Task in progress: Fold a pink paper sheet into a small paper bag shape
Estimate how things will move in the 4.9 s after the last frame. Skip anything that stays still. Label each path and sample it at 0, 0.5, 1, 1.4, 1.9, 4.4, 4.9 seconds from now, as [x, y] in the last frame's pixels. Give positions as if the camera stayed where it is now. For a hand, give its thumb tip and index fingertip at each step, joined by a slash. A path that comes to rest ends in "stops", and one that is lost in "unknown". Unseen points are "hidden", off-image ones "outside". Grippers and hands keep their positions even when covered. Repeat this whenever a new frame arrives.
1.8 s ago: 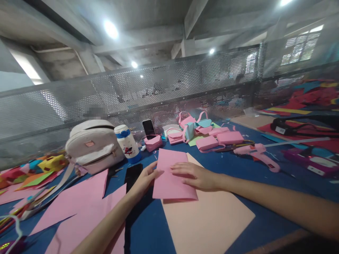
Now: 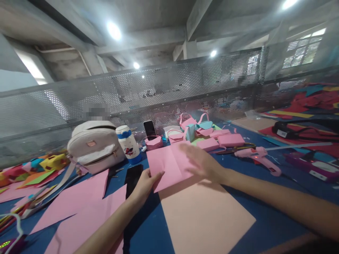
creased pink paper sheet: [171, 165] [184, 185] [185, 183] [186, 183] [183, 182] [184, 185] [182, 180]
left hand: [167, 171]/[166, 171] [172, 194]/[171, 172] [176, 214]/[183, 200] [178, 202]/[182, 201] [179, 202]/[180, 206] unknown
right hand: [186, 168]/[179, 148] [196, 198]/[184, 191] [216, 210]/[198, 184] [204, 197]/[197, 196] [204, 187]/[208, 192] [207, 184]/[209, 189] [191, 193]/[195, 193]

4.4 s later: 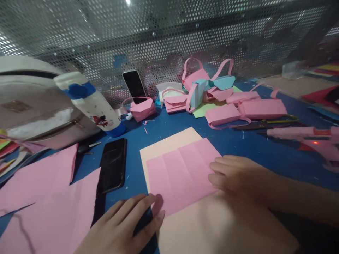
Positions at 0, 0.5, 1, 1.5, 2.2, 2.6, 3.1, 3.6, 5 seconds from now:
right hand: [220, 178]/[222, 187] [195, 196]/[201, 193] [200, 186]/[202, 196] [204, 181]/[209, 188] [202, 177]/[207, 184] [207, 186]/[196, 188] [241, 185]/[223, 182] [216, 182]/[224, 185] [214, 176]/[210, 180]

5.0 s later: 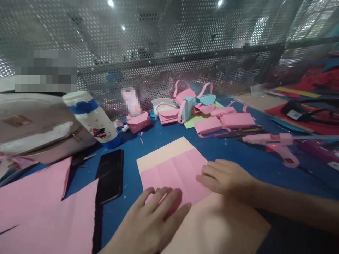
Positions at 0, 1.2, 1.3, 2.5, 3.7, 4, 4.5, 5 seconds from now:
creased pink paper sheet: [177, 177] [184, 191] [184, 191] [181, 187] [170, 167] [169, 159] [168, 149] [167, 144]
left hand: [172, 208]/[189, 203] outside/[164, 233] outside/[165, 234] [143, 237]/[152, 204] [150, 201]/[143, 207] [154, 178]/[136, 152] [161, 163]/[161, 161] [159, 164]/[160, 160]
right hand: [204, 177]/[201, 181] [247, 185]/[230, 183] [243, 185]/[231, 183] [223, 173]/[218, 157] [209, 169]/[205, 162] [203, 164]/[198, 164] [199, 157]/[195, 154] [198, 153]/[193, 151]

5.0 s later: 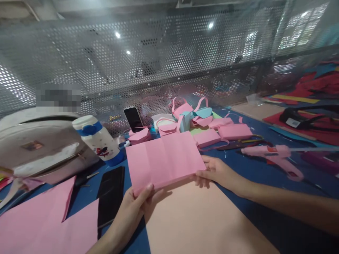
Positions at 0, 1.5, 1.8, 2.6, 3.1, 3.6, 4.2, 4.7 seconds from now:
creased pink paper sheet: [165, 162] [169, 196] [171, 194] [168, 197] [169, 209] [171, 209] [170, 198] [175, 205]
left hand: [156, 184]/[158, 179] [131, 184]/[123, 166] [190, 253]/[204, 226] unknown
right hand: [195, 171]/[191, 167] [201, 177]/[203, 180] [202, 177]/[197, 172] [197, 187]/[193, 192] [203, 247]/[184, 225] [221, 189]/[207, 182] [208, 195]/[207, 193] [192, 211]/[191, 210]

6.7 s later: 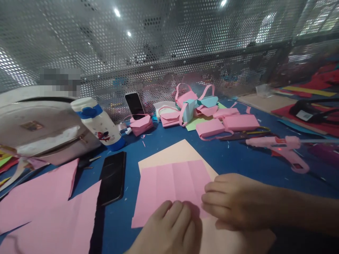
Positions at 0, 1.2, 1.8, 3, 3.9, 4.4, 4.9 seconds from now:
creased pink paper sheet: [172, 190] [169, 185] [169, 185] [169, 182] [172, 188] [190, 222] outside
left hand: [189, 222]/[194, 214] [184, 212]/[195, 207] [184, 213]/[199, 208] [185, 211]/[199, 206] [198, 218]/[206, 207] outside unknown
right hand: [213, 225]/[212, 212] [199, 198]/[207, 194] [198, 194]/[204, 195] [201, 189]/[199, 194] [220, 190]/[219, 196] [207, 187]/[195, 185] [181, 193]/[172, 175]

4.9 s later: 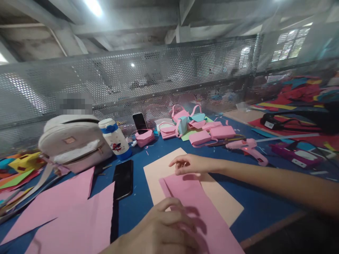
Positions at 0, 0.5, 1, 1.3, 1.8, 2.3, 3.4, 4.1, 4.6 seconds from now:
creased pink paper sheet: [200, 213] [177, 202] [181, 203] [183, 206] [188, 200] [188, 187] [187, 188] stops
left hand: outside [154, 196]/[162, 193] [167, 190]/[180, 180] [171, 195]/[183, 186] [171, 190]/[180, 181] [170, 185]/[178, 176] [170, 186]/[178, 177] [170, 190]/[184, 176] [174, 192]/[184, 176]
right hand: [175, 174]/[170, 168] [189, 177]/[190, 169] [180, 165]/[179, 159] [180, 169]/[177, 167] [180, 171]/[178, 172] [181, 167]/[178, 173] [185, 179]/[178, 176] [184, 173]/[177, 175] [185, 178]/[180, 177]

